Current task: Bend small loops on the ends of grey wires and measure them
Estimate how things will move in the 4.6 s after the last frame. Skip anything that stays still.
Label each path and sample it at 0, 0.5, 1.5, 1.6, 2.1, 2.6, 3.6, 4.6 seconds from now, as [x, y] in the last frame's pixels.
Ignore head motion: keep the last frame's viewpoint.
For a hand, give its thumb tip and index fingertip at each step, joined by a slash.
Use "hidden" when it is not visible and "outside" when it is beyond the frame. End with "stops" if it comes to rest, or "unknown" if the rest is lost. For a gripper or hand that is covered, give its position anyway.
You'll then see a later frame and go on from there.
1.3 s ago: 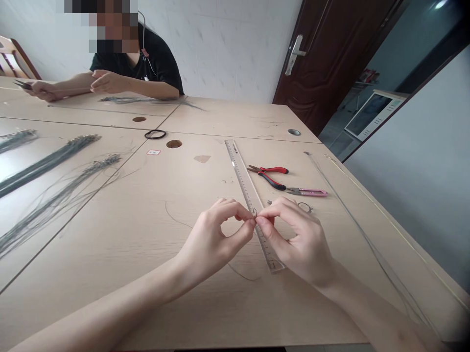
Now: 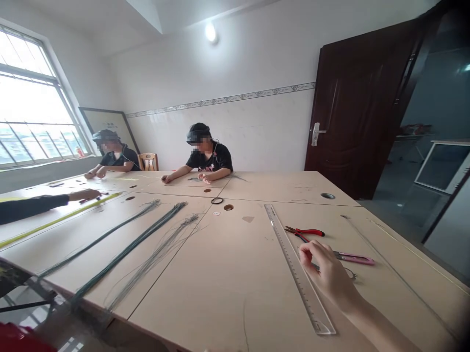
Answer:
thin grey wire with hooked end: hidden hidden [297, 261] [295, 261] [292, 259] [294, 257] [276, 241] [275, 241]
right hand: [302, 255]/[303, 260] [311, 249]/[310, 253] [300, 257]/[299, 263] [300, 257]/[298, 263] [298, 259]/[297, 265] [300, 259]/[298, 263] [305, 254]/[300, 257] [299, 233]/[301, 229]

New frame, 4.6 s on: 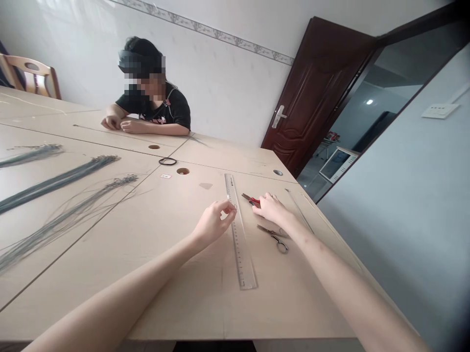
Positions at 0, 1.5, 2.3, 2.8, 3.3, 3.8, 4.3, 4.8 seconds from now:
thin grey wire with hooked end: [236, 209] [244, 221] [246, 222] [239, 210] [247, 216] [247, 220] [246, 219] [242, 214]
red and black pliers: [254, 201] [381, 277] [316, 269] [262, 219] [261, 223] [259, 224] stops
left hand: [233, 211]/[235, 216] [243, 223]/[241, 227] [243, 222]/[243, 228] [239, 211]/[238, 219] [245, 214]/[244, 224] [246, 218]/[244, 227] [246, 216]/[244, 226] [243, 228]/[242, 242]
right hand: [255, 202]/[256, 198] [371, 264]/[367, 272] [325, 260]/[291, 251] [257, 228]/[255, 221] [262, 224]/[255, 224] [261, 224]/[255, 225] [261, 225]/[255, 226] [258, 234]/[255, 233]

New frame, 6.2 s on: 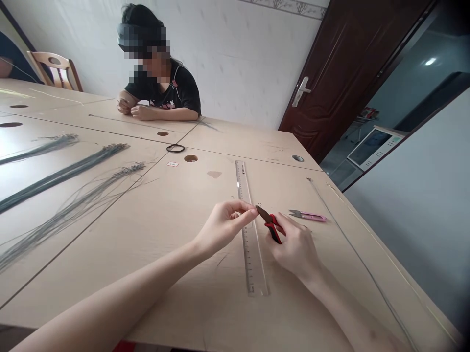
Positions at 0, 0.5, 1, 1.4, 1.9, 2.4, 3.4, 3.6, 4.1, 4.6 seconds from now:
thin grey wire with hooked end: [257, 209] [253, 206] [248, 203] [252, 207] [255, 213] [256, 216] [241, 199] [245, 204] [244, 239] [264, 280]
red and black pliers: [270, 223] [300, 191] [277, 187] [283, 191] stops
clear plastic ruler: [250, 223] [250, 223] [250, 223] [250, 223] [250, 223] [250, 223] [250, 223] [248, 297] [376, 258] outside
left hand: [259, 209]/[259, 220] [252, 205]/[248, 216] [246, 203]/[246, 213] [250, 208]/[251, 216] [253, 216]/[253, 224] [252, 218]/[254, 228] [241, 201]/[241, 208] [245, 206]/[245, 213] [245, 242]/[244, 254] [266, 283]/[262, 300]
right hand: [270, 229]/[270, 231] [291, 196]/[294, 190] [275, 187]/[277, 181] [254, 203]/[251, 207] [259, 214]/[257, 219] [260, 217]/[258, 227] [268, 343]/outside outside [309, 324]/[293, 297] [305, 303]/[315, 308]

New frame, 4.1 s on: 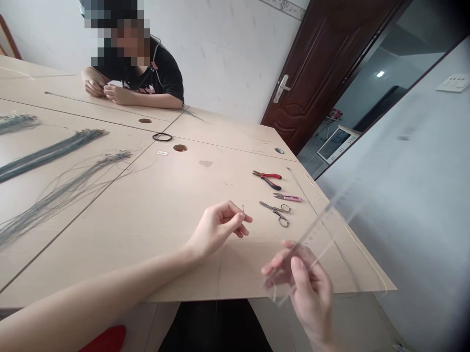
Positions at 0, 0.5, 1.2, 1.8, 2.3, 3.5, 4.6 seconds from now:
thin grey wire with hooked end: [243, 212] [260, 240] [263, 245] [264, 246] stops
clear plastic ruler: [334, 215] [348, 275] [324, 269] [317, 265] [313, 264] [308, 259] [310, 257]
left hand: [244, 214]/[243, 224] [262, 241]/[260, 253] [259, 250]/[260, 255] [260, 252]/[262, 257] [261, 255]/[263, 259] stops
right hand: [293, 260]/[282, 247] [290, 250]/[297, 250] [293, 250]/[294, 249] stops

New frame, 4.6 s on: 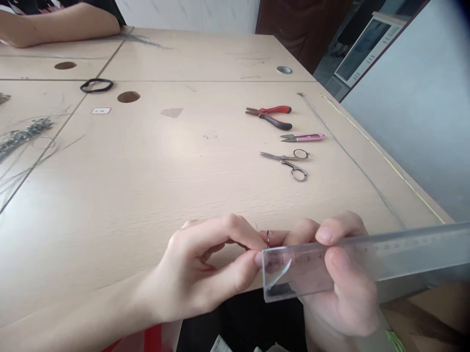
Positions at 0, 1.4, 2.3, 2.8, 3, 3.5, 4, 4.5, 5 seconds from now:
thin grey wire with hooked end: [267, 243] [180, 145] hidden hidden hidden hidden hidden hidden hidden
clear plastic ruler: [373, 258] [214, 158] hidden hidden hidden hidden hidden hidden hidden
left hand: [259, 257]/[264, 270] [178, 143]/[187, 167] unknown
right hand: [333, 245]/[333, 244] [207, 181]/[221, 197] unknown

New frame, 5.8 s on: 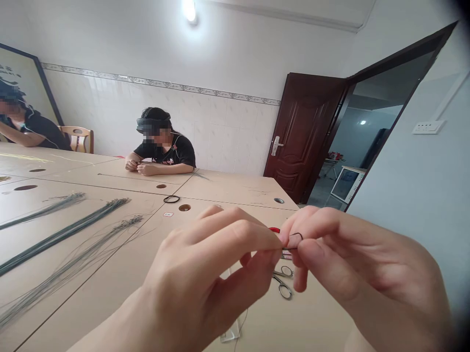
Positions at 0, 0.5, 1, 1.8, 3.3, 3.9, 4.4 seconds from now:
thin grey wire with hooked end: [288, 246] [296, 262] [295, 259] [297, 263] stops
left hand: [258, 249]/[275, 263] [271, 261]/[298, 282] [277, 253]/[289, 267] [275, 261]/[293, 275] [283, 265]/[297, 276] [279, 260]/[300, 275] [283, 261]/[297, 273]
right hand: [291, 238]/[291, 262] [298, 261]/[304, 276] [298, 256]/[302, 277] [309, 259]/[307, 279] [306, 260]/[304, 280] [306, 261]/[299, 276] [302, 256]/[298, 275]

